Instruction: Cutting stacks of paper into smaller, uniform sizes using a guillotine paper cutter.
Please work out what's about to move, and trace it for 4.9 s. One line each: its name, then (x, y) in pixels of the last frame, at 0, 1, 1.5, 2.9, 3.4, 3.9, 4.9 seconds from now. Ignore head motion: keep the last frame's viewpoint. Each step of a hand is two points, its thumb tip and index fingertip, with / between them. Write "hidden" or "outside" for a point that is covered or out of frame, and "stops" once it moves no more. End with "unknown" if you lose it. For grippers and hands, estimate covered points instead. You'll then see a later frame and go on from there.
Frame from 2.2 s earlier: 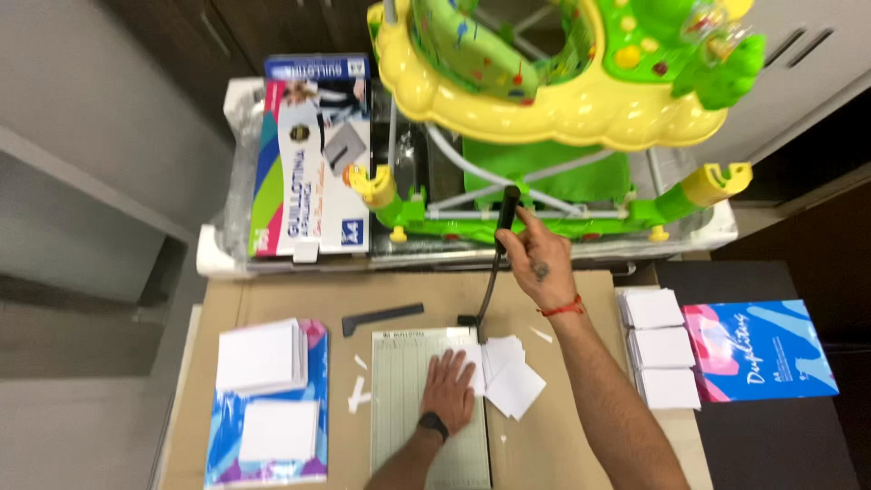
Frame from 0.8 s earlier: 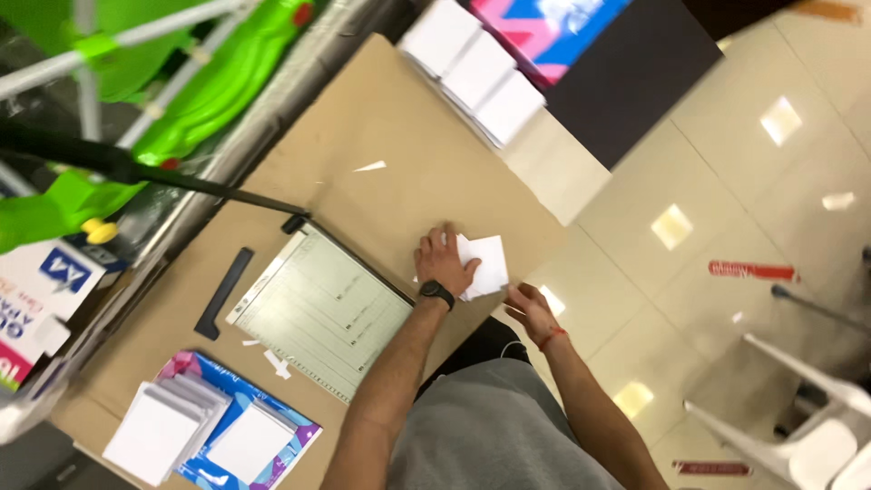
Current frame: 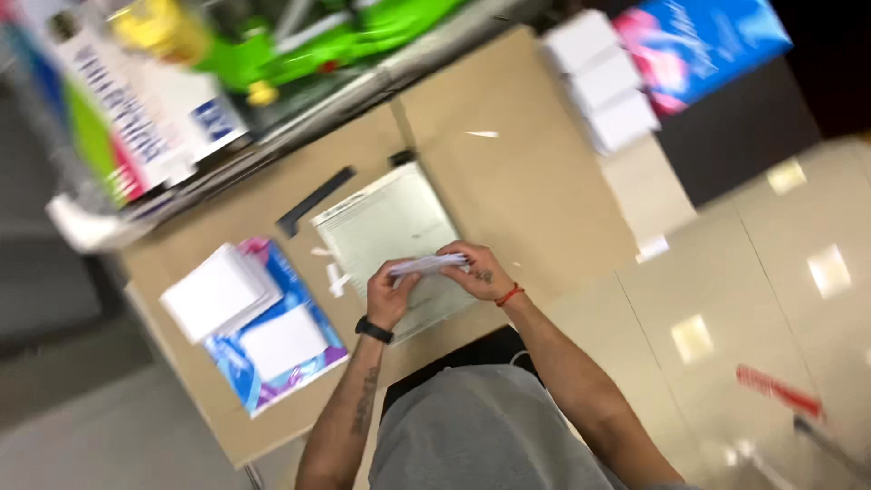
bunch of small white paper cards: (429, 264) (390, 265) stops
left hand: (419, 273)/(414, 261) (384, 276)/(362, 256) (390, 260)/(350, 254) (379, 260)/(384, 256) (369, 257)/(375, 249) (369, 260)/(376, 250) (362, 261)/(374, 250)
right hand: (437, 269)/(435, 254) (406, 262)/(395, 254) (400, 268)/(391, 258) (399, 246)/(401, 251) (411, 244)/(404, 243) (399, 256)/(400, 244) (399, 246)/(398, 251)

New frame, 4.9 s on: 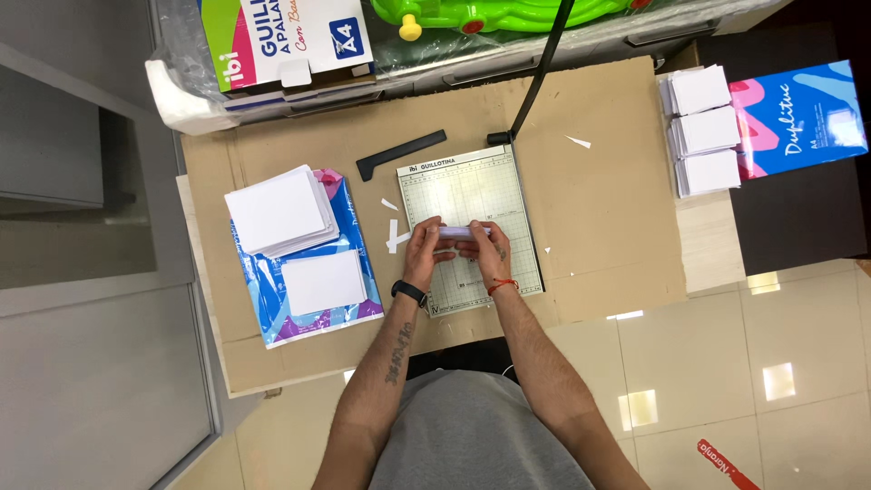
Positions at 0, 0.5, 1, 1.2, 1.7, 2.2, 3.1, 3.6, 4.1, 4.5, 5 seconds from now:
bunch of small white paper cards: (457, 233) (458, 238) (460, 236) (460, 241) (460, 239) (460, 237) (457, 260) (463, 275) (509, 270) (609, 295) (690, 239)
left hand: (433, 223)/(441, 218) (450, 236)/(444, 222) (452, 239)/(451, 223) (455, 250)/(453, 229) (450, 245)/(454, 229) (451, 244)/(454, 227) (477, 264)/(478, 236) (483, 285)/(496, 253) (524, 277)/(534, 247) (606, 315)/(624, 306) (677, 240)/(660, 231)
right hand: (473, 219)/(467, 224) (467, 241)/(466, 224) (468, 240)/(464, 225) (471, 243)/(468, 228) (470, 243)/(465, 231) (468, 244)/(467, 230) (455, 309)/(469, 233) (453, 320)/(457, 236) (496, 334)/(521, 227) (629, 291)/(630, 281) (710, 235)/(710, 234)

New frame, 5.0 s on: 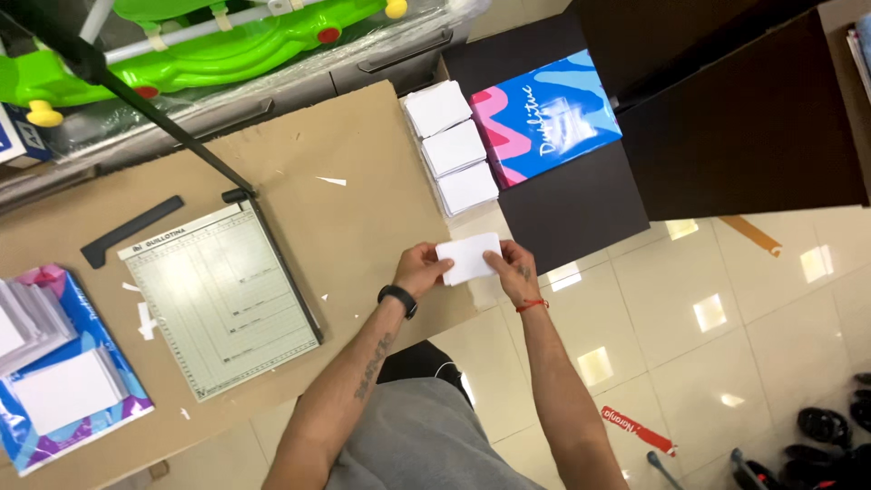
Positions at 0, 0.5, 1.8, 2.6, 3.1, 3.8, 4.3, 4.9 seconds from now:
bunch of small white paper cards: (470, 257) (462, 188) (469, 178) stops
thin batch of white paper sheets: (64, 391) (64, 391) (64, 391) (64, 391) (64, 391) (64, 391) (47, 387) (50, 386)
left hand: (455, 262)/(446, 252) (450, 190)/(423, 178) (188, 372)/(195, 394) (76, 454)/(86, 456) (42, 452)/(50, 444) (50, 435)/(54, 428) stops
right hand: (480, 252)/(485, 250) (474, 184)/(480, 179) (200, 391)/(235, 388) (92, 416)/(60, 382) (98, 397)/(75, 375) (76, 413)/(53, 381) (75, 407)/(44, 377) (80, 408)/(46, 377)

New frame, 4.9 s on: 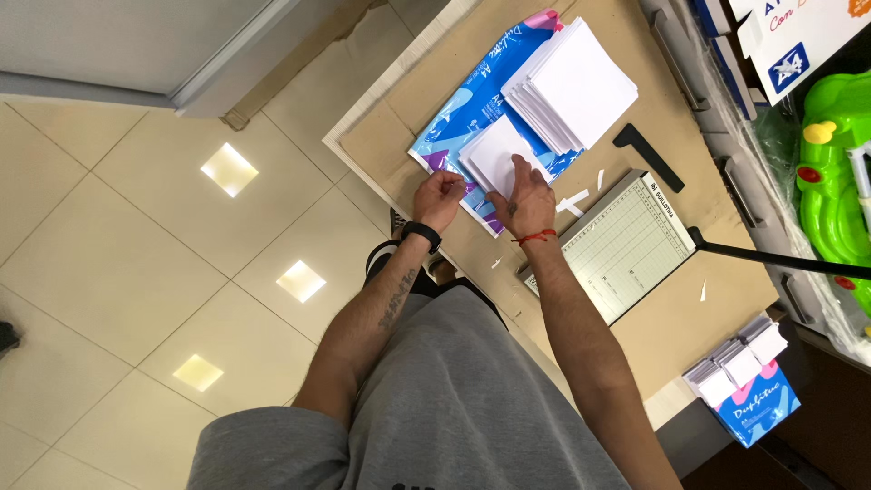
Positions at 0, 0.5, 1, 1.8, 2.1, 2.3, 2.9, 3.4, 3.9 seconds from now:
thin batch of white paper sheets: (499, 158) (503, 157) (500, 157) (517, 172) (577, 256) (594, 278) (586, 275) (588, 285) (635, 274)
left hand: (462, 185)/(463, 180) (483, 175)/(485, 176) (482, 182)/(483, 179) (516, 200)/(514, 150) (576, 244)/(577, 242) (590, 265)/(600, 267) (593, 270)/(601, 273) (590, 278)/(599, 251) (644, 275)/(660, 262)
right hand: (488, 194)/(514, 157) (492, 197)/(515, 158) (491, 194)/(513, 157) (544, 212)/(536, 203) (603, 277)/(615, 269) (621, 302)/(633, 295) (605, 293)/(608, 286) (618, 308)/(616, 306) (651, 291)/(647, 292)

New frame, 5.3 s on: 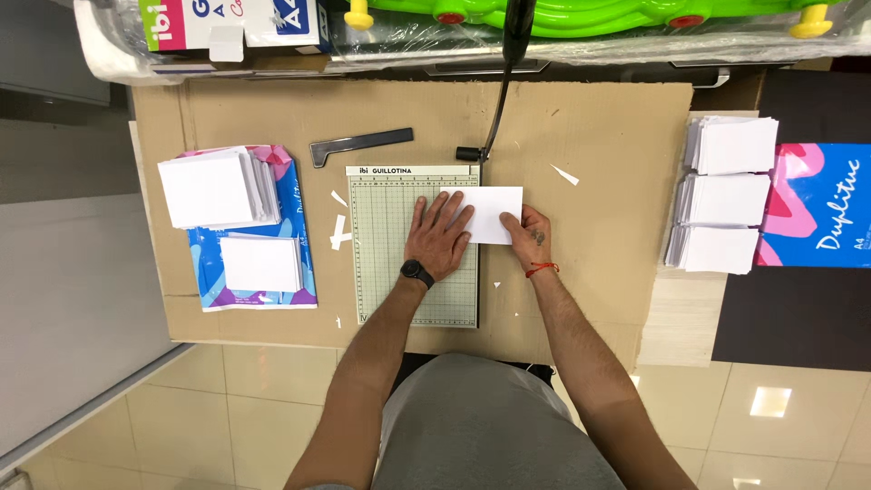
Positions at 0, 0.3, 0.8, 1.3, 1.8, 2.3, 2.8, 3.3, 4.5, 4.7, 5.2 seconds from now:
black guillotine blade lever: (508, 72) (508, 72) (508, 72) (508, 72) (508, 72) (500, 277) (488, 290) (503, 213) (522, 82) stops
thin batch of white paper sheets: (482, 215) (482, 214) (482, 215) (480, 218) (477, 218) (473, 222) (478, 224) (466, 221) (480, 243) (506, 234) (515, 214)
left hand: (470, 233)/(474, 206) (471, 233)/(474, 206) (472, 233)/(475, 206) (474, 236)/(477, 209) (475, 233)/(477, 205) (466, 237)/(468, 208) (470, 234)/(473, 206) (466, 236)/(470, 207) (473, 266)/(474, 230) (469, 264)/(467, 229) (443, 295)/(449, 270)
right hand: (497, 209)/(497, 212) (497, 209)/(497, 213) (497, 210)/(497, 214) (518, 205)/(524, 207) outside (471, 386)/(488, 394) (456, 392)/(477, 378) (482, 274)/(503, 249) (485, 234)/(490, 233) (517, 232)/(523, 232) (447, 273)/(457, 285)

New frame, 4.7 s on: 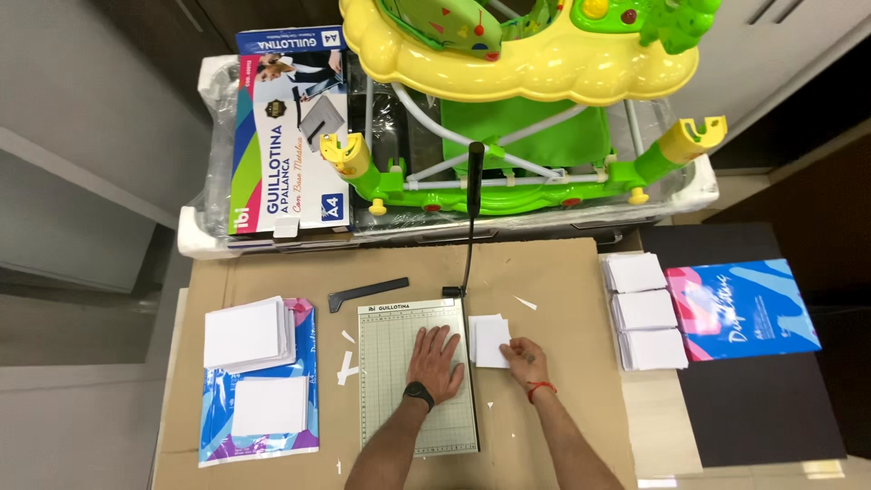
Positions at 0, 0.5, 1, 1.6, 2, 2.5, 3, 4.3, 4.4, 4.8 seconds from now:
thin batch of white paper sheets: (491, 343) (495, 325) stops
thin batch of white paper sheets: (269, 406) (269, 406) (269, 406) (269, 406) (269, 406) (269, 406) (263, 385) stops
left hand: (465, 363)/(459, 333) (445, 401)/(447, 378) (337, 464)/(338, 443) (275, 458)/(280, 445) (279, 455)/(282, 442) (281, 453)/(284, 441) (279, 454)/(282, 443) (268, 413)/(276, 409) stops
right hand: (500, 343)/(505, 344) (447, 371)/(456, 385) (293, 413)/(290, 394) (294, 405)/(282, 381) (271, 421)/(262, 385) (276, 414)/(265, 378) (277, 419)/(263, 379) (283, 413)/(275, 374) (282, 413)/(274, 374) (283, 403)/(275, 378)

